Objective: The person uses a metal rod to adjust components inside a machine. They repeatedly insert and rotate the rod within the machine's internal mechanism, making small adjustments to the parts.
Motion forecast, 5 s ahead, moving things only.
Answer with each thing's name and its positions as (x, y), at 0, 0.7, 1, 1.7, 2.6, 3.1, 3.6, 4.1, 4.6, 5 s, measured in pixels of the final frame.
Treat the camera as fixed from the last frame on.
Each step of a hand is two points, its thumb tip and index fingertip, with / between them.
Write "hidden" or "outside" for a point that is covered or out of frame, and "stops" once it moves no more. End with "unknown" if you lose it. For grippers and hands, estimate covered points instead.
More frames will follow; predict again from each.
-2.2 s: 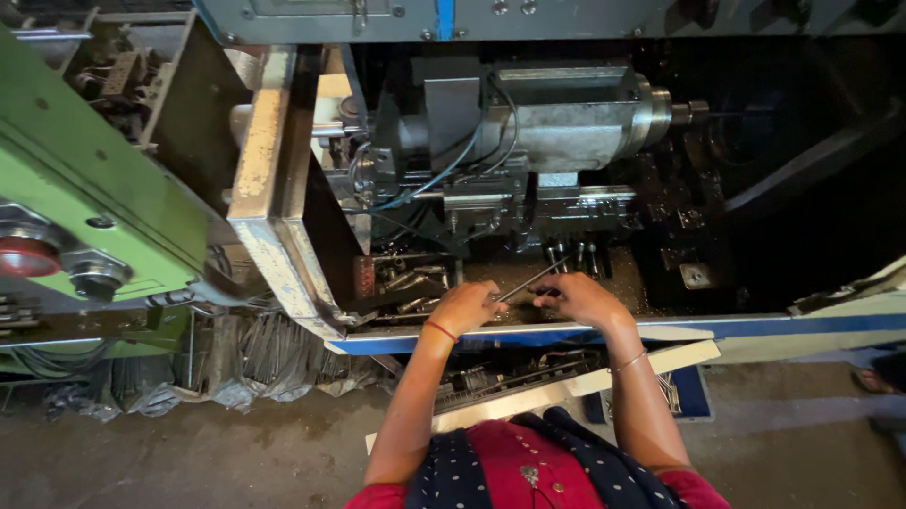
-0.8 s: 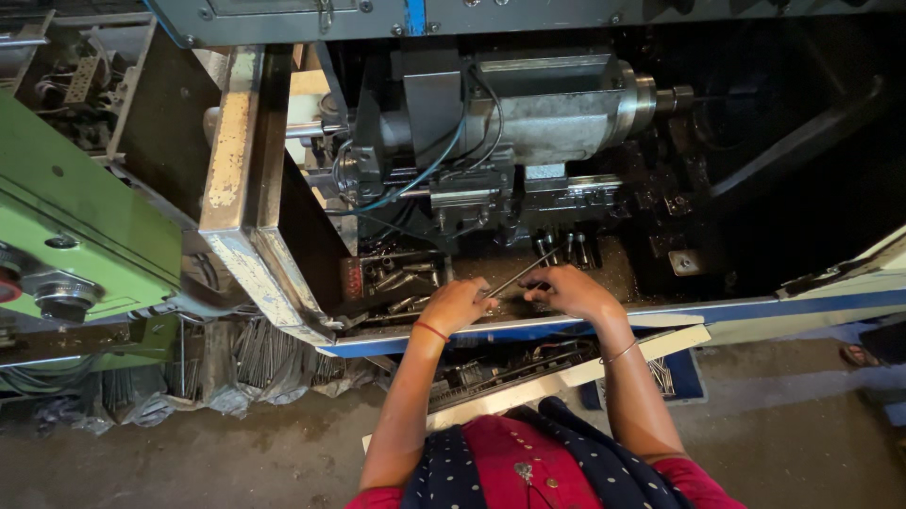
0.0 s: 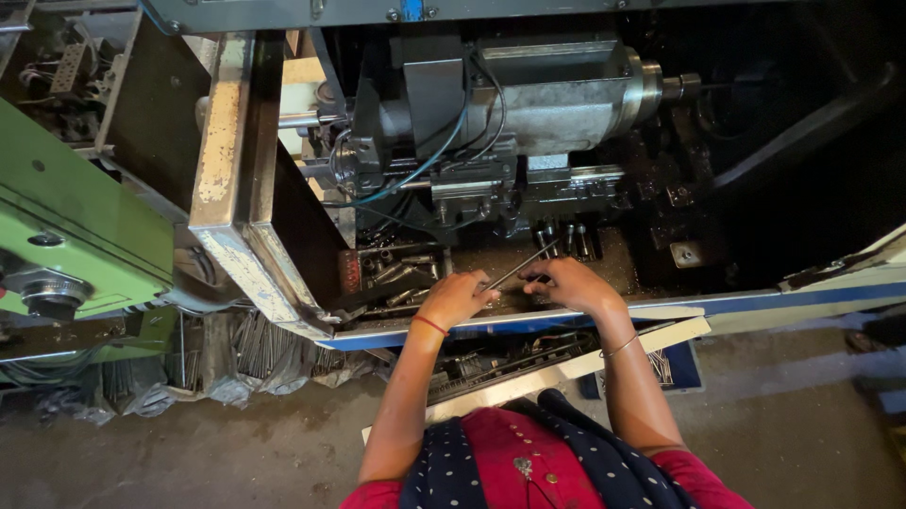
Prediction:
right hand: (525, 291)/(523, 274) (525, 291)/(525, 274) (524, 291)/(525, 275) (528, 290)/(526, 274) (527, 289)/(526, 272) (526, 288)/(526, 271) (526, 287)/(527, 272) (563, 274)/(551, 259) (550, 283)/(546, 262) (551, 284)/(546, 263)

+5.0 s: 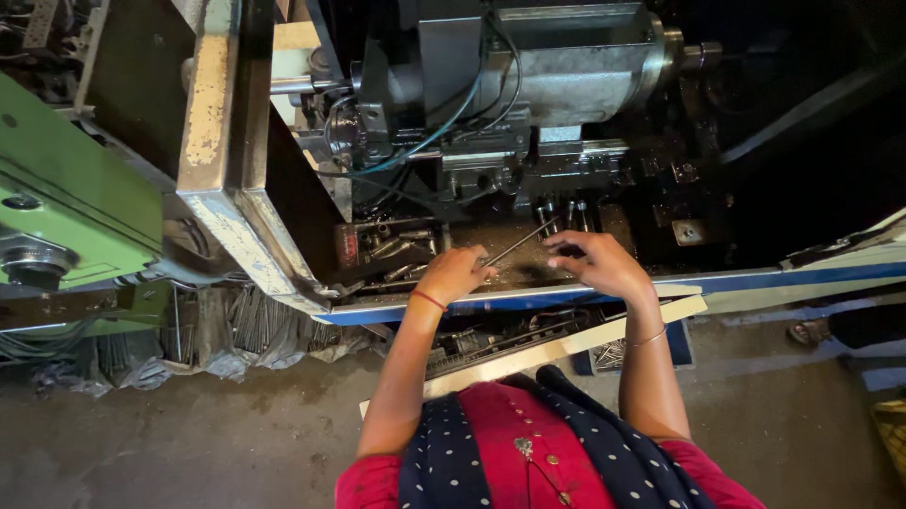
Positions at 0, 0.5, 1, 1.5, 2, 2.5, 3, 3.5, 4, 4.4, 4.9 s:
thin metal rod: (517, 245) (514, 249) (518, 246) (518, 242) (511, 243) (493, 253) (498, 244) (499, 242) (499, 249) stops
right hand: (550, 263)/(546, 241) (549, 268)/(543, 247) (548, 269)/(543, 247) (546, 272)/(540, 249) (511, 281)/(504, 254) (517, 266)/(520, 239) (519, 270)/(525, 240) (551, 264)/(562, 243) (560, 255)/(596, 215) (555, 259)/(566, 247) (550, 258)/(559, 238)

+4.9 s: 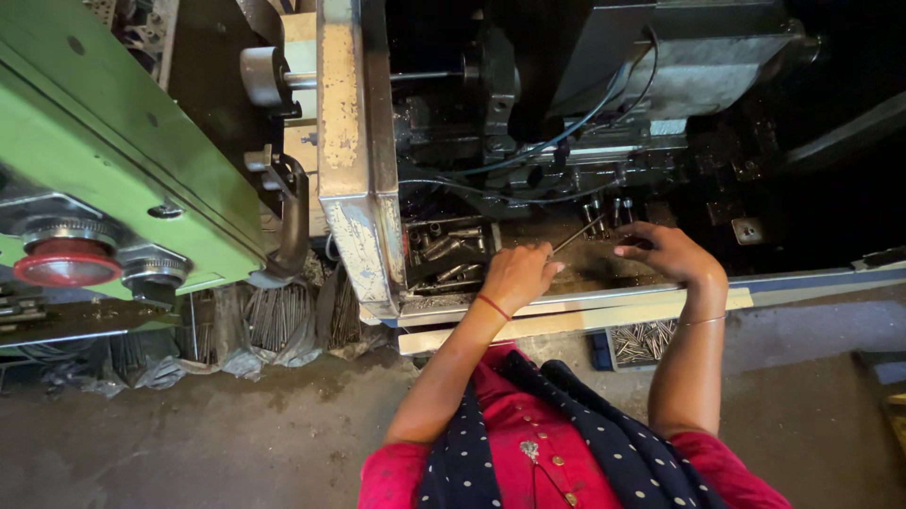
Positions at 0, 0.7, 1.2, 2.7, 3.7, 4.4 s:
thin metal rod: (565, 243) (547, 256) stops
left hand: (561, 265)/(545, 258) (516, 270)/(500, 270) (513, 272)/(496, 269) (511, 270)/(499, 260) stops
right hand: (617, 253)/(621, 233) (576, 254)/(593, 232) (529, 275)/(529, 250) (528, 273)/(529, 245) stops

